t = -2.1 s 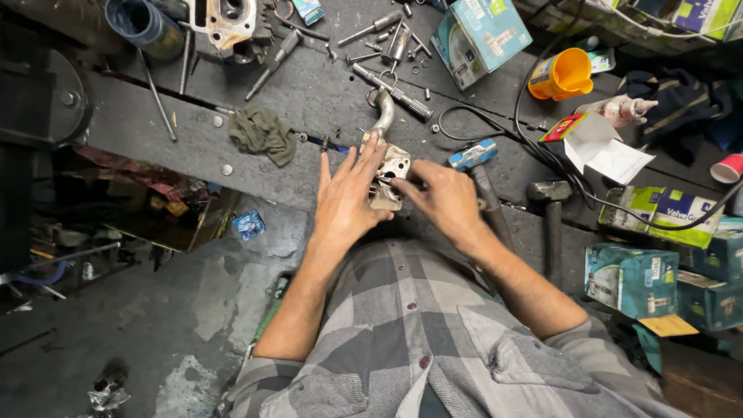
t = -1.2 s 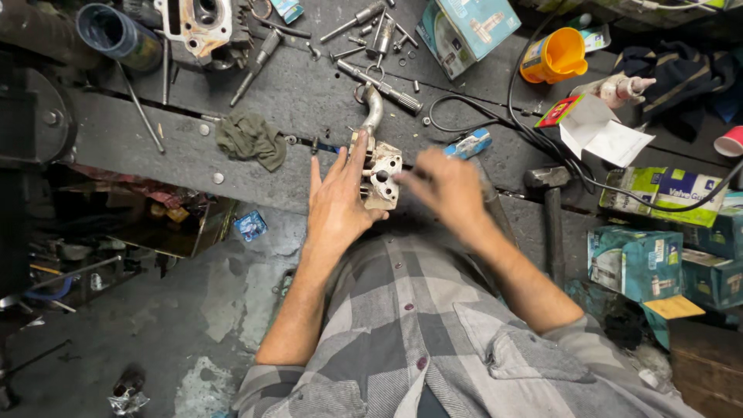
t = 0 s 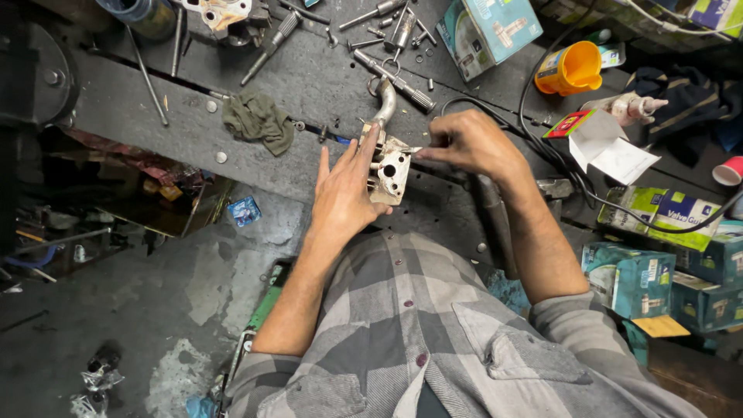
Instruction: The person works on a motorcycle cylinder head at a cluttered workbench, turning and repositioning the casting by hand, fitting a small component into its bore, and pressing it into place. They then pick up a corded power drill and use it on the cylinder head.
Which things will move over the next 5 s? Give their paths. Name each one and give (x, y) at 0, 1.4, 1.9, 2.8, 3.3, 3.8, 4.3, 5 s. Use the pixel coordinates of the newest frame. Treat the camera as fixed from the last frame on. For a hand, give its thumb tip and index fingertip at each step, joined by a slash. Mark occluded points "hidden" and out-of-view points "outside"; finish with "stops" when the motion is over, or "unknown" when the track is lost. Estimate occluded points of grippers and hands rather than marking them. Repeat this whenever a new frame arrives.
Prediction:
yellow utility knife: (420, 150) (411, 161) (417, 166) (415, 159) (409, 174) (410, 186) (407, 173) (401, 190)
right hand: (420, 152)/(443, 138) (411, 174)/(440, 161) (415, 178)/(445, 167) (415, 167)/(445, 164) (407, 187)/(434, 182) (405, 188)/(435, 181) (405, 182)/(437, 181) (400, 184)/(426, 182)

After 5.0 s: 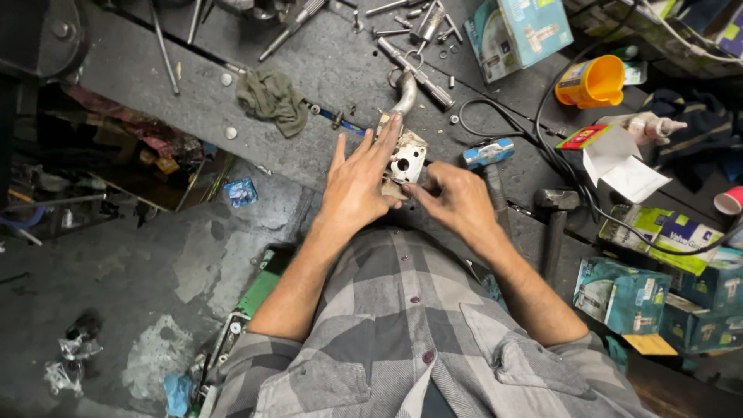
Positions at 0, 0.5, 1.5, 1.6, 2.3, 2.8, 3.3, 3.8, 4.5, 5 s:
cylinder head with curved intake pipe: (403, 160) (404, 163) (406, 167) (408, 169) (337, 150) (340, 171) (364, 152) (370, 151) stops
yellow utility knife: (414, 187) (417, 191) (423, 199) (440, 176) (429, 208) (455, 197) (457, 188) (451, 195) (423, 177) (410, 169)
left hand: (398, 209)/(394, 113) (399, 208)/(391, 111) (401, 205)/(394, 115) (404, 205)/(399, 112) (355, 183)/(302, 136) (325, 166)/(316, 135) (360, 146)/(316, 105) (377, 147)/(360, 112) (373, 150)/(354, 131) (371, 149)/(354, 130)
right hand: (414, 180)/(440, 181) (420, 177)/(448, 178) (425, 194)/(452, 199) (429, 186)/(456, 192) (427, 211)/(450, 215) (447, 198)/(462, 206) (442, 190)/(458, 160) (446, 199)/(444, 194) (409, 176)/(416, 171) (411, 164)/(419, 157)

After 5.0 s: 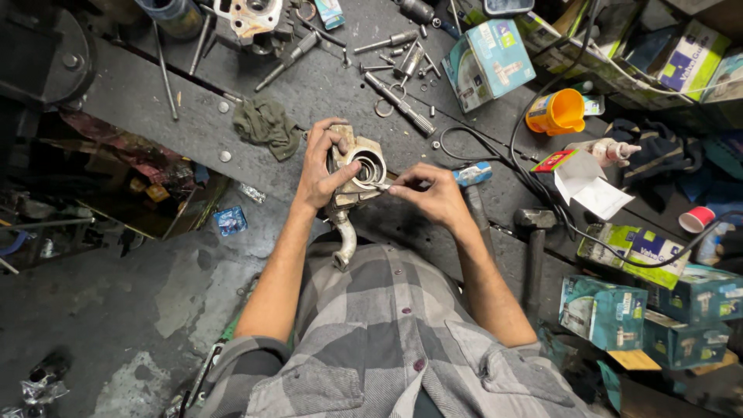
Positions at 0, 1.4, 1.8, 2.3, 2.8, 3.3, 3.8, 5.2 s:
yellow utility knife: (395, 188) (382, 182) (381, 181) (395, 168) (372, 174) (371, 174) (389, 155) (394, 140)
left hand: (358, 168)/(342, 151) (351, 178)/(347, 122) (353, 171)/(338, 119) (345, 168)/(320, 121) (346, 166)/(325, 123) (346, 166)/(325, 125) (347, 167)/(327, 124) (354, 167)/(335, 126)
right hand: (396, 184)/(403, 177) (377, 176)/(382, 171) (375, 178)/(381, 174) (385, 166)/(392, 161) (365, 169)/(374, 164) (365, 164)/(374, 158) (386, 158)/(395, 152) (392, 148)/(388, 138)

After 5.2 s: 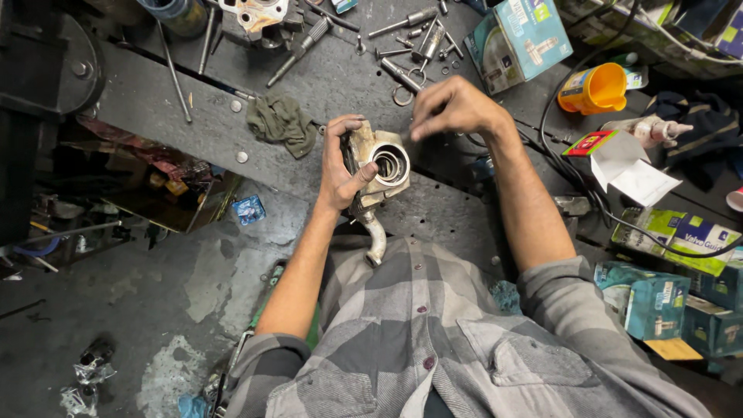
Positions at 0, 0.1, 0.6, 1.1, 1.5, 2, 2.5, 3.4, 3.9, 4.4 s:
cylinder head with curved intake pipe: (378, 165) (379, 165) (379, 165) (380, 168) (384, 173) (386, 185) (379, 174) (367, 176) (377, 191) (370, 196)
yellow utility knife: (418, 132) (413, 146) (423, 147) (424, 157) (423, 164) (481, 165) (484, 184) (495, 176) (427, 203) (405, 190)
left hand: (378, 166)/(356, 122) (378, 167)/(357, 123) (379, 167)/(359, 125) (380, 167)/(362, 127) (386, 172)/(372, 137) (385, 204)/(348, 155) (381, 219)/(384, 222) (364, 242)/(345, 240) (363, 252)/(328, 205) (360, 237)/(342, 192)
right hand: (416, 141)/(411, 131) (418, 146)/(413, 137) (427, 152)/(424, 143) (424, 166)/(428, 155) (427, 176)/(433, 165) (473, 178)/(478, 169) (477, 195)/(482, 189) (483, 184)/(487, 182) (408, 221)/(412, 211) (392, 203)/(399, 192)

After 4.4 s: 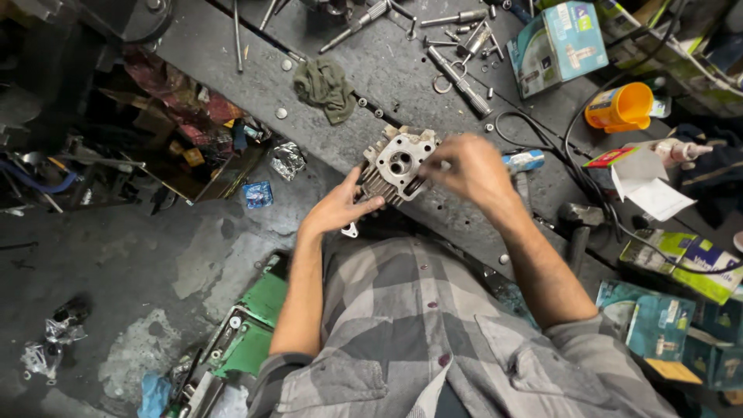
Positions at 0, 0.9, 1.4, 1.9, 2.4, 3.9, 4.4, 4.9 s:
cylinder head with curved intake pipe: (398, 165) (394, 164) (385, 152) (405, 152) (403, 155) (423, 164) (348, 81) (341, 91)
yellow utility knife: (430, 171) (451, 8) (425, 39) stops
left hand: (383, 200)/(371, 159) (375, 198)/(377, 163) (369, 166)/(386, 114) (378, 140)/(411, 118) (384, 157)/(390, 125) (415, 195)/(387, 146) (339, 104)/(314, 64) (504, 129)/(497, 113)
right hand: (423, 165)/(431, 157) outside (480, 174)/(485, 155) (481, 200)/(500, 180) (519, 209)/(541, 176) unknown

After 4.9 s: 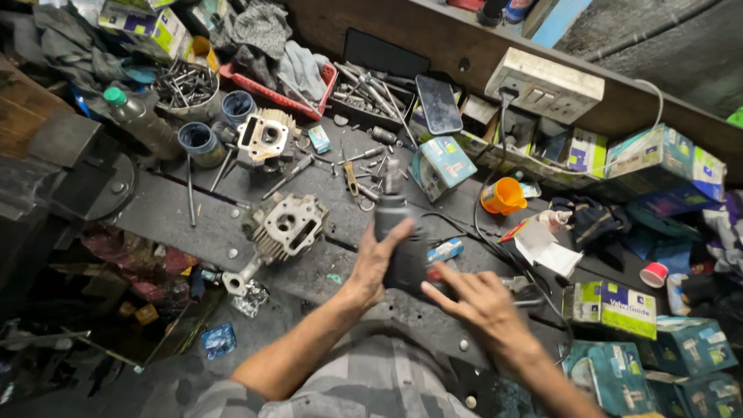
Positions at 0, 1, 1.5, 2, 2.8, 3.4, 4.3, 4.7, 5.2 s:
corded power drill: (401, 238) (345, 260) (346, 257) (343, 266) (341, 267) (342, 266) (341, 263) (343, 261) (372, 264)
thin metal drill bit: hidden hidden hidden hidden hidden hidden hidden (328, 72) (351, 207)
left hand: (408, 233)/(404, 221) (346, 257)/(343, 241) (348, 253)/(343, 237) (344, 265)/(338, 247) (343, 268)/(337, 249) (343, 268)/(337, 248) (343, 262)/(337, 245) (344, 245)/(337, 246) (376, 238)/(371, 240)
right hand: (463, 298)/(429, 276) (344, 85)/(329, 69) (339, 83)/(334, 72) (337, 85)/(342, 87) (336, 84)/(341, 82) (350, 100)/(346, 91) (348, 97)/(341, 89) (336, 75)/(340, 61) (362, 202)/(346, 195)

